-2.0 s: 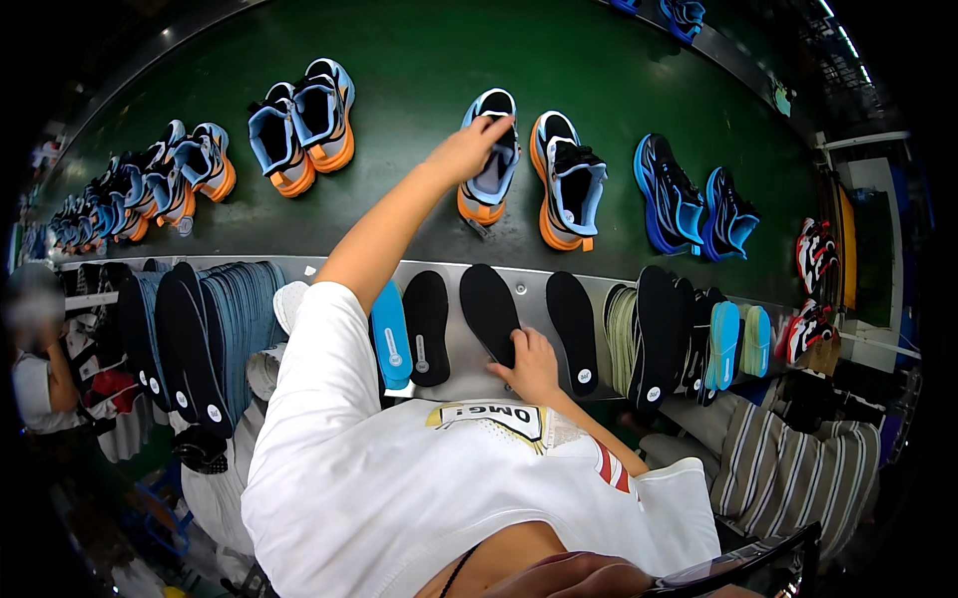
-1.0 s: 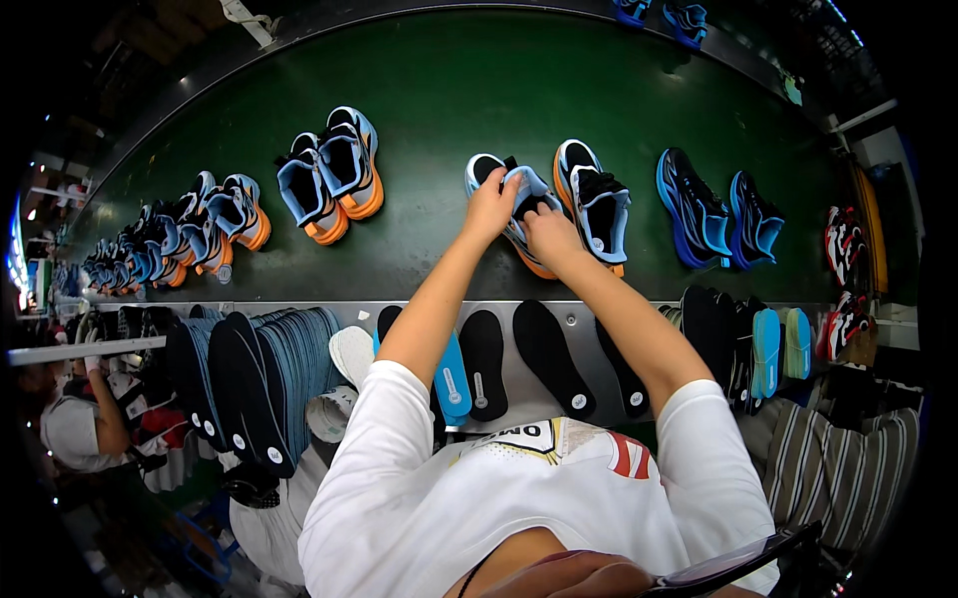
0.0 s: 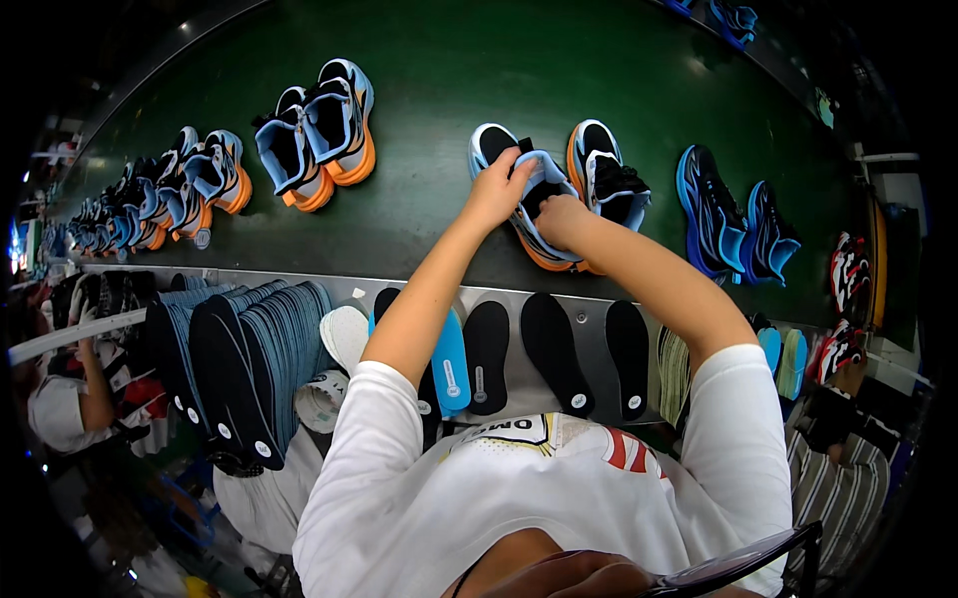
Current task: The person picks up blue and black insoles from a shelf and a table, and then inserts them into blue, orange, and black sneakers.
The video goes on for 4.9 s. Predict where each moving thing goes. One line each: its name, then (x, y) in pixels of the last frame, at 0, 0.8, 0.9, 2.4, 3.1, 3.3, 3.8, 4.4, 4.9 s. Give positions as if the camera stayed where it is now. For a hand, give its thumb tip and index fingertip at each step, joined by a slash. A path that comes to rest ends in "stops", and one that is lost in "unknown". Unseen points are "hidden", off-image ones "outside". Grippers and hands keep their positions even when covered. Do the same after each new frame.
light blue, black and orange sneaker: (527, 202) (521, 156) stops
black and blue sneaker: (709, 214) (709, 214) (709, 214) (689, 224) (692, 216) (694, 217) (694, 220) (692, 222) (686, 222)
black insole with blue underside: hidden hidden hidden (769, 271) (702, 215) (708, 229) (695, 215) (690, 218) hidden
left hand: (530, 163)/(524, 159) (521, 100)/(520, 59) (572, 98)/(582, 51) (713, 197)/(705, 180) (722, 192)/(704, 185) (723, 194)/(706, 191) (721, 193)/(706, 191) (716, 198)/(705, 200) (704, 201)/(693, 196)
right hand: (551, 233)/(547, 228) (574, 314)/(588, 282) (568, 352)/(579, 318) (760, 334)/(769, 318) (697, 232)/(699, 229) (708, 259)/(717, 244) (692, 242)/(690, 242) (695, 251)/(691, 247) (682, 257)/(681, 251)

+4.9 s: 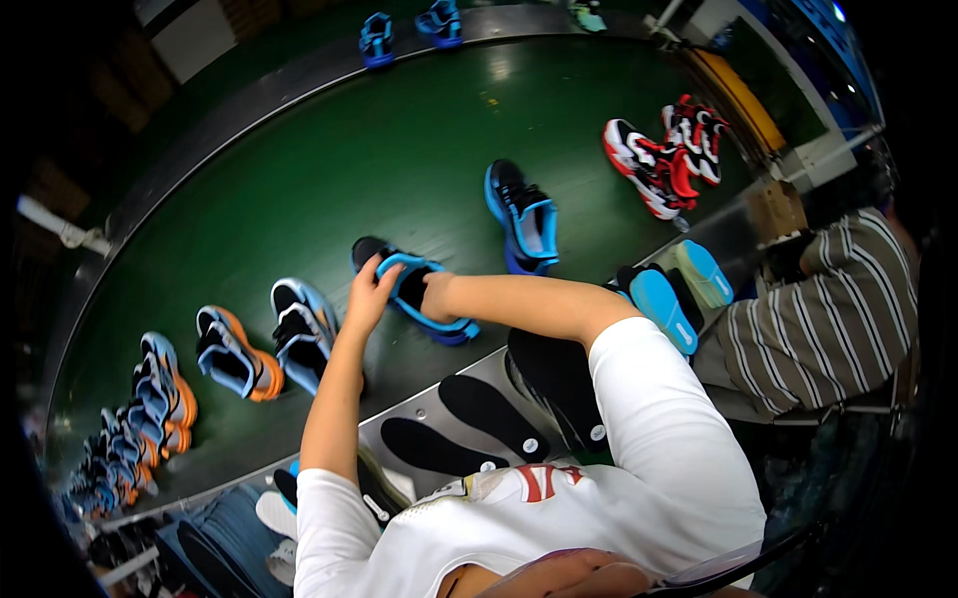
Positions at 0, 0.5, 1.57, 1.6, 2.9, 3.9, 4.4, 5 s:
black and blue sneaker: (413, 290) (451, 263) hidden hidden hidden hidden hidden hidden
left hand: (398, 267)/(392, 268) (428, 231)/(411, 227) unknown
right hand: (435, 321)/(441, 311) (499, 329)/(492, 303) (586, 566)/(582, 565) (593, 564)/(590, 563) unknown

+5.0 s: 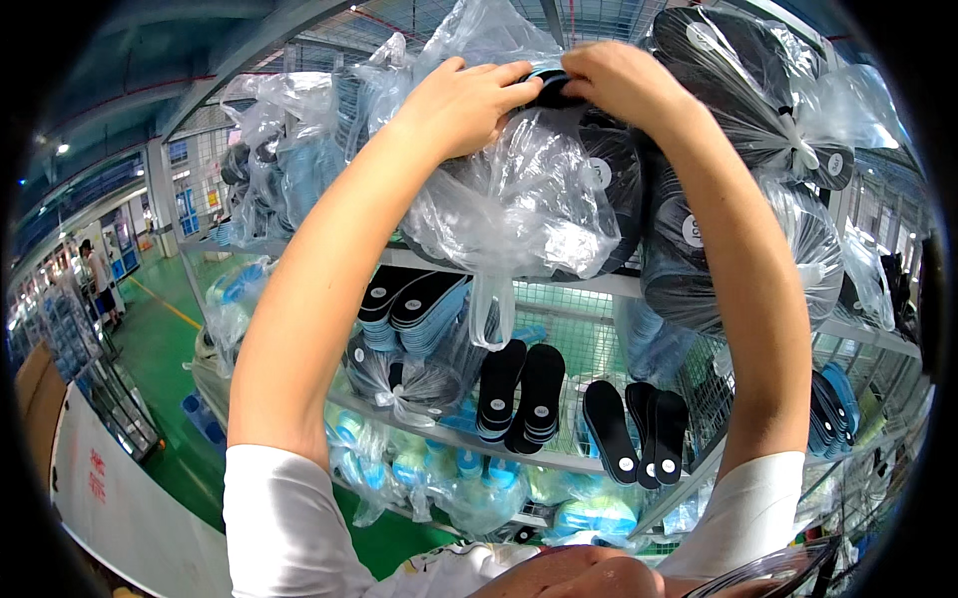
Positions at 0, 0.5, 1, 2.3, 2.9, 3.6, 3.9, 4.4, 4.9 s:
clear plastic bag of insoles: (516, 167) (520, 167) (506, 164) (353, 155) stops
black insole with blue underside: (555, 87) (583, 45) (569, 95) hidden hidden hidden hidden hidden hidden
clear plastic bag of insoles: (479, 37) (479, 37) (479, 37) (408, 76) (371, 96) (366, 95) (361, 87) stops
black insole with blue underside: hidden hidden hidden hidden hidden hidden hidden (371, 68) (441, 5)
left hand: (503, 104)/(539, 82) (502, 107)/(532, 82) (483, 113)/(496, 67) (351, 170)/(351, 148) (336, 173)/(336, 149) (343, 161)/(339, 147) (342, 157)/(339, 145) (384, 133)/(375, 92) (392, 127)/(367, 66)
right hand: (574, 81)/(576, 65) (584, 10)/outside (596, 87)/(579, 76) (361, 74)/(384, 39) (384, 90)/(408, 67) (386, 85)/(403, 53) (394, 65)/(414, 43) (399, 48)/(407, 32) outside

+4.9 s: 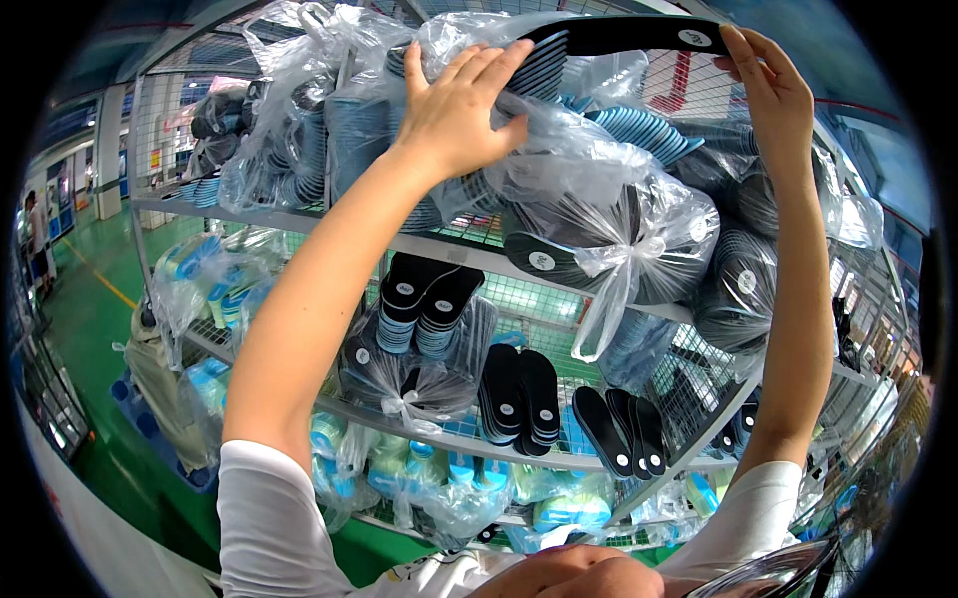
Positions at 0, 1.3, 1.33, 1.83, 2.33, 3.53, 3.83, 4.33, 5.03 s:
clear plastic bag of insoles: (516, 67) (564, 76) (564, 76) hidden hidden hidden hidden hidden hidden
black insole with blue underside: (629, 36) (503, 262) (511, 301) (648, 565) outside hidden hidden hidden hidden
left hand: (520, 121)/(530, 50) (563, 333)/(573, 319) (570, 362)/(579, 345) (522, 110)/(497, 66) (820, 479)/(837, 465) unknown
right hand: (725, 53)/(722, 37) (526, 400)/(575, 371) (523, 410)/(571, 381) outside/(653, 596) outside unknown

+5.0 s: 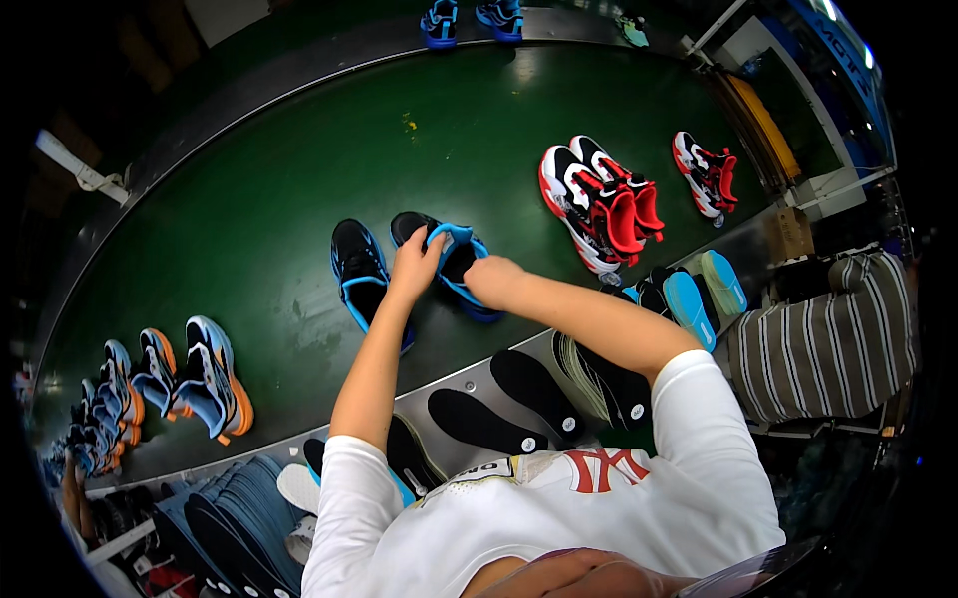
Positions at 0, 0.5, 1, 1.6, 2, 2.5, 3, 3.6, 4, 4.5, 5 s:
red, white and black sneaker: (588, 209) (588, 209) (588, 209) (588, 209) (588, 209) (572, 216) (565, 216) (550, 204) (536, 203) (551, 190) (680, 195)
red, white and black sneaker: (621, 191) (621, 191) (621, 191) (621, 191) (621, 191) (621, 191) (621, 191) (599, 199) (587, 202) (600, 197) (712, 194)
left hand: (443, 236)/(434, 236) (440, 239)/(430, 231) (441, 244)/(434, 235) (451, 247)/(434, 228) (462, 183)/(445, 159) (582, 161)/(569, 173) (580, 178)/(566, 163) (628, 260)/(620, 220) (619, 256)/(608, 228) (630, 238)/(624, 225) (737, 199)/(737, 186)
right hand: (481, 289)/(483, 287) (469, 291)/(471, 287) (488, 291)/(476, 286) (477, 323)/(491, 307) (586, 256)/(584, 225) (661, 294)/(664, 275) (660, 292)/(659, 271) (709, 212)/(722, 193) (709, 178)/(712, 172) (711, 204)/(726, 190) (733, 279)/(734, 274)

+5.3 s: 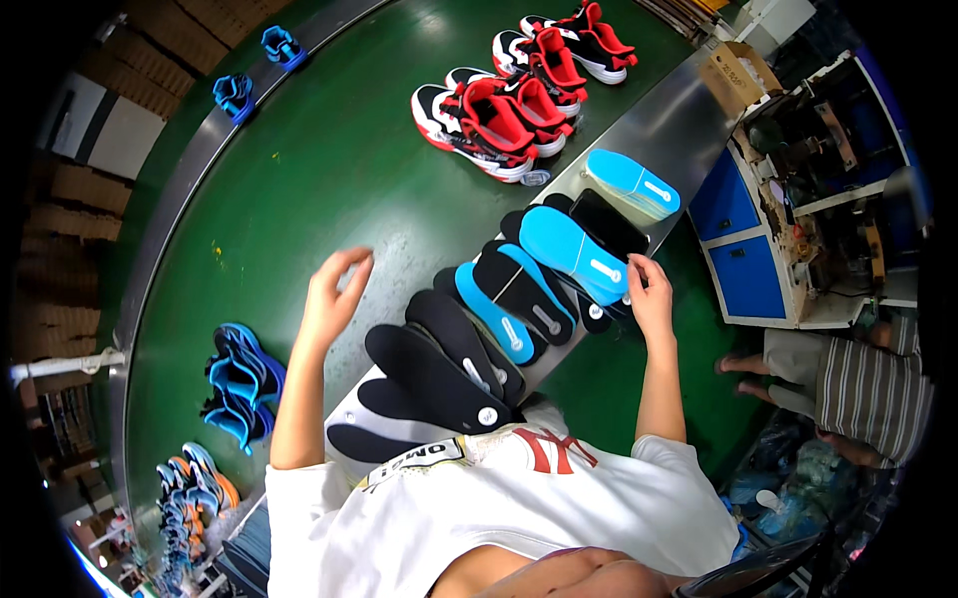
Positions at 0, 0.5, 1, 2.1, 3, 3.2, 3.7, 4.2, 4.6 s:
red, white and black sneaker: (470, 132) (470, 132) (470, 132) (605, 79) (680, 140) (680, 140) hidden hidden hidden
red, white and black sneaker: (516, 111) (516, 111) (516, 111) (646, 85) (722, 142) (722, 142) hidden hidden hidden
red, white and black sneaker: (540, 69) (540, 69) (540, 69) (672, 70) (734, 119) (734, 119) hidden hidden hidden
red, white and black sneaker: (581, 43) (581, 43) (581, 43) (693, 58) (741, 100) (741, 100) hidden hidden hidden
blue step stool with cloth and insoles: hidden hidden hidden hidden (688, 514) (688, 514) (688, 514) (688, 511) (722, 487)
left hand: (372, 267)/(371, 256) (419, 418)/(418, 411) (500, 234)/(480, 195) (661, 117)/(641, 109) (716, 373)/(714, 360) (687, 417)/(688, 409) (724, 446)/(713, 431) (725, 468)/(706, 487) (760, 446)/(741, 447)
right hand: (632, 269)/(633, 258) (590, 374)/(592, 355) (662, 168)/(660, 125) (692, 110)/(687, 94) (636, 464)/(638, 463) (608, 504)/(605, 505) (626, 535)/(614, 540) (647, 551)/(645, 533) (700, 523)/(681, 512)

